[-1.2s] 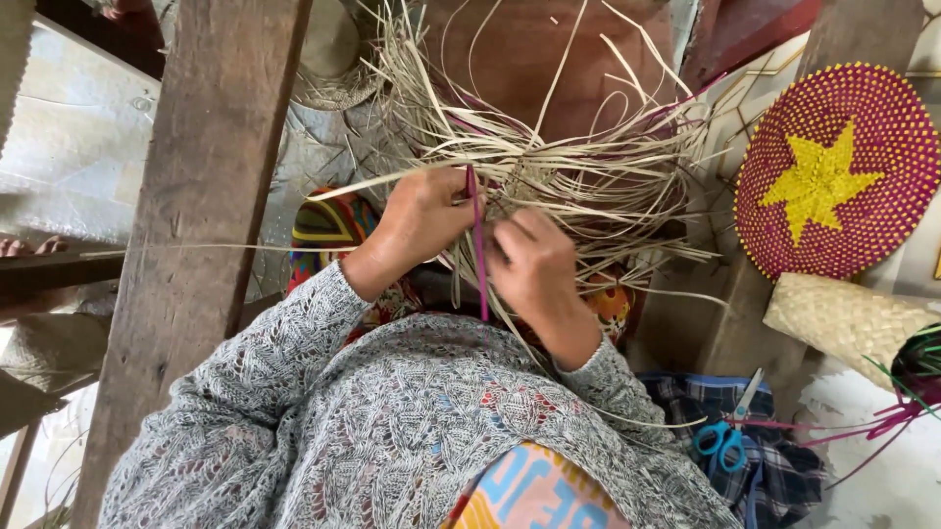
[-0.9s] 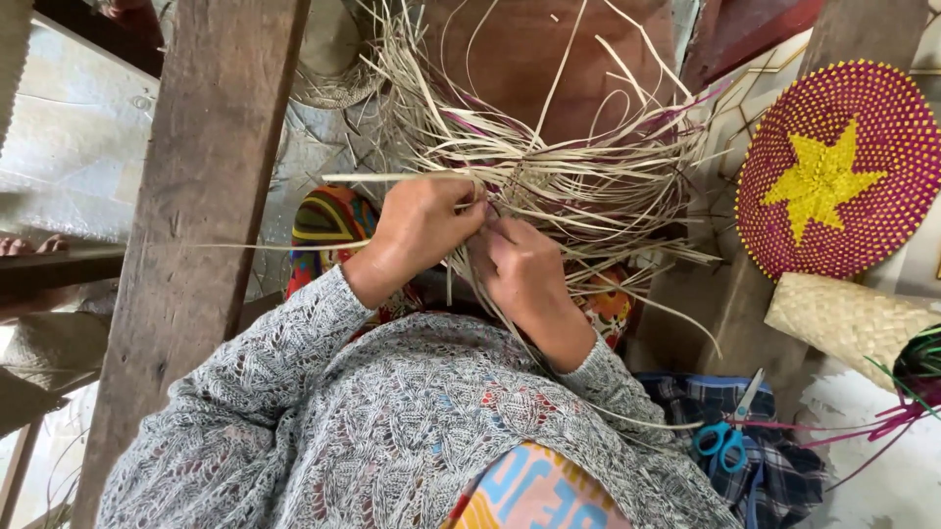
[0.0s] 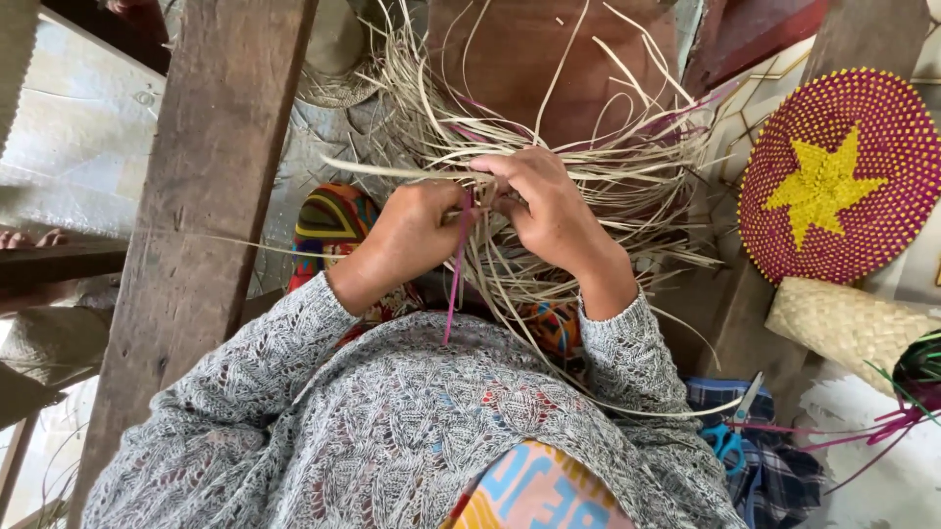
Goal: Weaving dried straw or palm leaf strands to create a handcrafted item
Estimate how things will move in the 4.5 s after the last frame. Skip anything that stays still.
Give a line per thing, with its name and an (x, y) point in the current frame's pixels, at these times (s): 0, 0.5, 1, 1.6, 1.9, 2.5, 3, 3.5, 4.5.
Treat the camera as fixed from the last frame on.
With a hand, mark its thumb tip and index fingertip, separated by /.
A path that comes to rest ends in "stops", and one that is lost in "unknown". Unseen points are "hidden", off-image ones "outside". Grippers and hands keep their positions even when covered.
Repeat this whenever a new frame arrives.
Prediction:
left hand: (469, 213)/(471, 213) (471, 228)/(471, 228) (470, 228)/(479, 229) (459, 225)/(465, 222) (484, 230)/(481, 222) (485, 230)/(485, 231) (491, 219)/(491, 217) (491, 213)/(492, 208) (490, 230)/(481, 225)
right hand: (486, 203)/(479, 170) (479, 215)/(466, 174) (482, 223)/(468, 179) (482, 229)/(473, 184) (481, 229)/(475, 163) (491, 209)/(490, 206) (487, 265)/(495, 263) (504, 247)/(495, 250) (524, 203)/(516, 203)

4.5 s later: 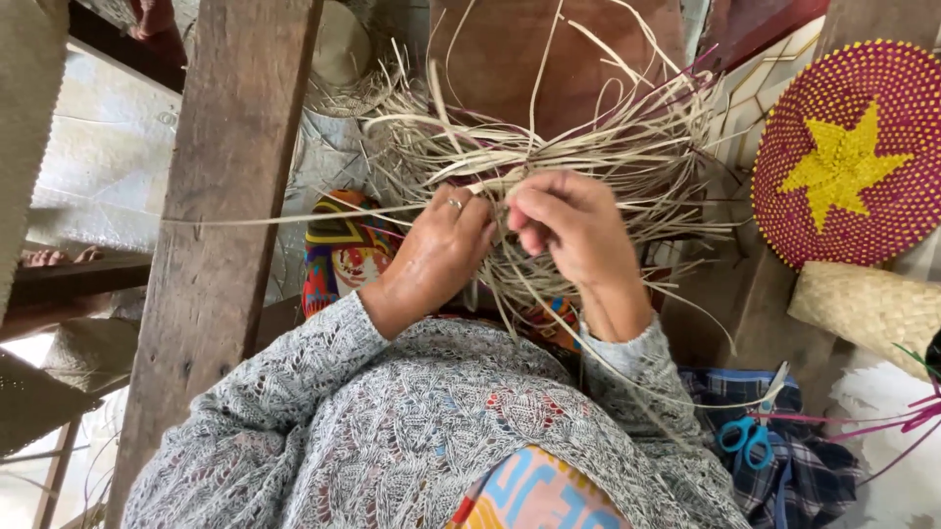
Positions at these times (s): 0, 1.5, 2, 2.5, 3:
left hand: (495, 223)/(485, 219) (493, 197)/(494, 192) (493, 211)/(484, 211) (486, 214)/(473, 214) (476, 199)/(472, 211)
right hand: (524, 194)/(518, 194) (512, 223)/(506, 219) (506, 229)/(508, 226) (524, 219)/(537, 212) (501, 199)/(522, 208)

